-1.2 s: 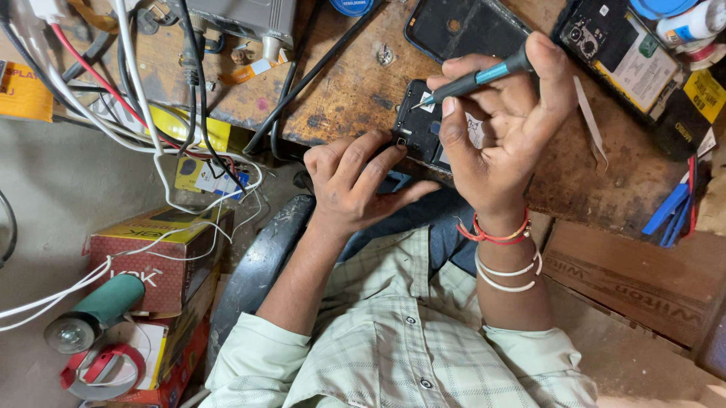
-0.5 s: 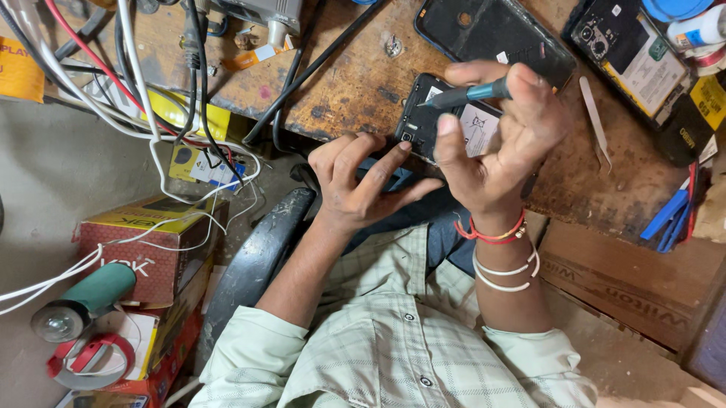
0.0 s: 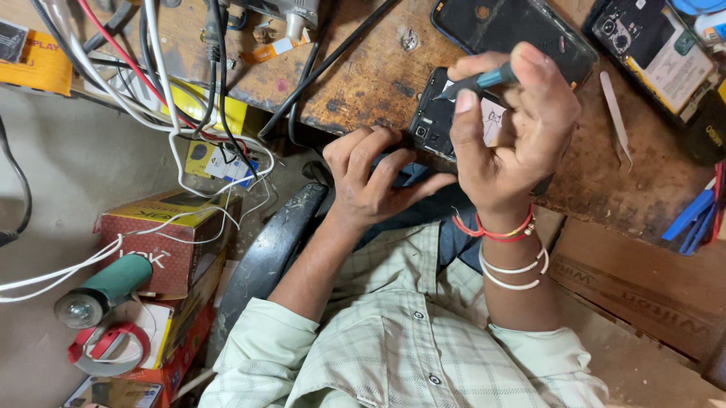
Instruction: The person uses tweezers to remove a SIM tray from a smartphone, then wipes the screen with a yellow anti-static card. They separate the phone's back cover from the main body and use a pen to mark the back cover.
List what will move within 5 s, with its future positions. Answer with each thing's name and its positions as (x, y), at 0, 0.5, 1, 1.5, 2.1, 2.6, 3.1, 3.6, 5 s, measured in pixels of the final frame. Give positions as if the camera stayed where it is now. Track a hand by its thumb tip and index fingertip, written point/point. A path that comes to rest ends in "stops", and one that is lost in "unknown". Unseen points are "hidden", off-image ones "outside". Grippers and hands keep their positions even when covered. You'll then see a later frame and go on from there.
teal and black precision screwdriver: (482, 80) (494, 68) (482, 61) (481, 63) (494, 82) (465, 108) (460, 97) (473, 86) (492, 86)
right hand: (453, 96)/(518, 61) (472, 88)/(550, 37) (479, 79)/(545, 24) (463, 85)/(534, 28) (466, 100)/(573, 53) (448, 122)/(492, 89) (448, 113)/(495, 76) (437, 106)/(518, 54) (449, 109)/(533, 59)

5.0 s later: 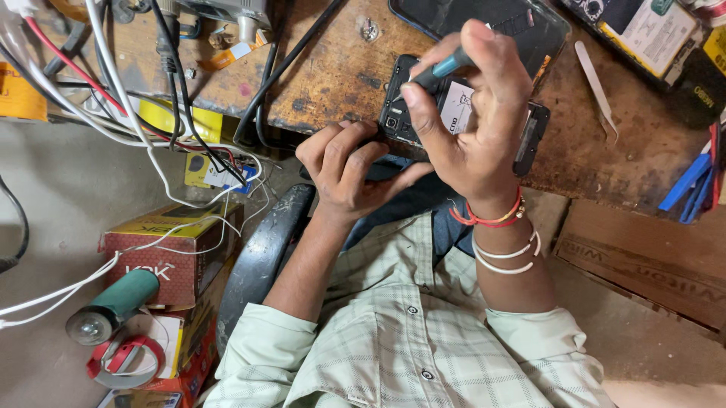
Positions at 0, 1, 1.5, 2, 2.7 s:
teal and black precision screwdriver: (442, 68) (450, 92) (453, 108) (402, 127) hidden
left hand: (429, 158)/(380, 151) (422, 160)/(384, 156) (420, 164)/(379, 155) (406, 169)/(399, 165) (414, 169)/(395, 158)
right hand: (407, 97)/(474, 34) (420, 112)/(487, 59) (425, 135)/(512, 67) (388, 151)/(420, 124) (378, 163)/(408, 138)

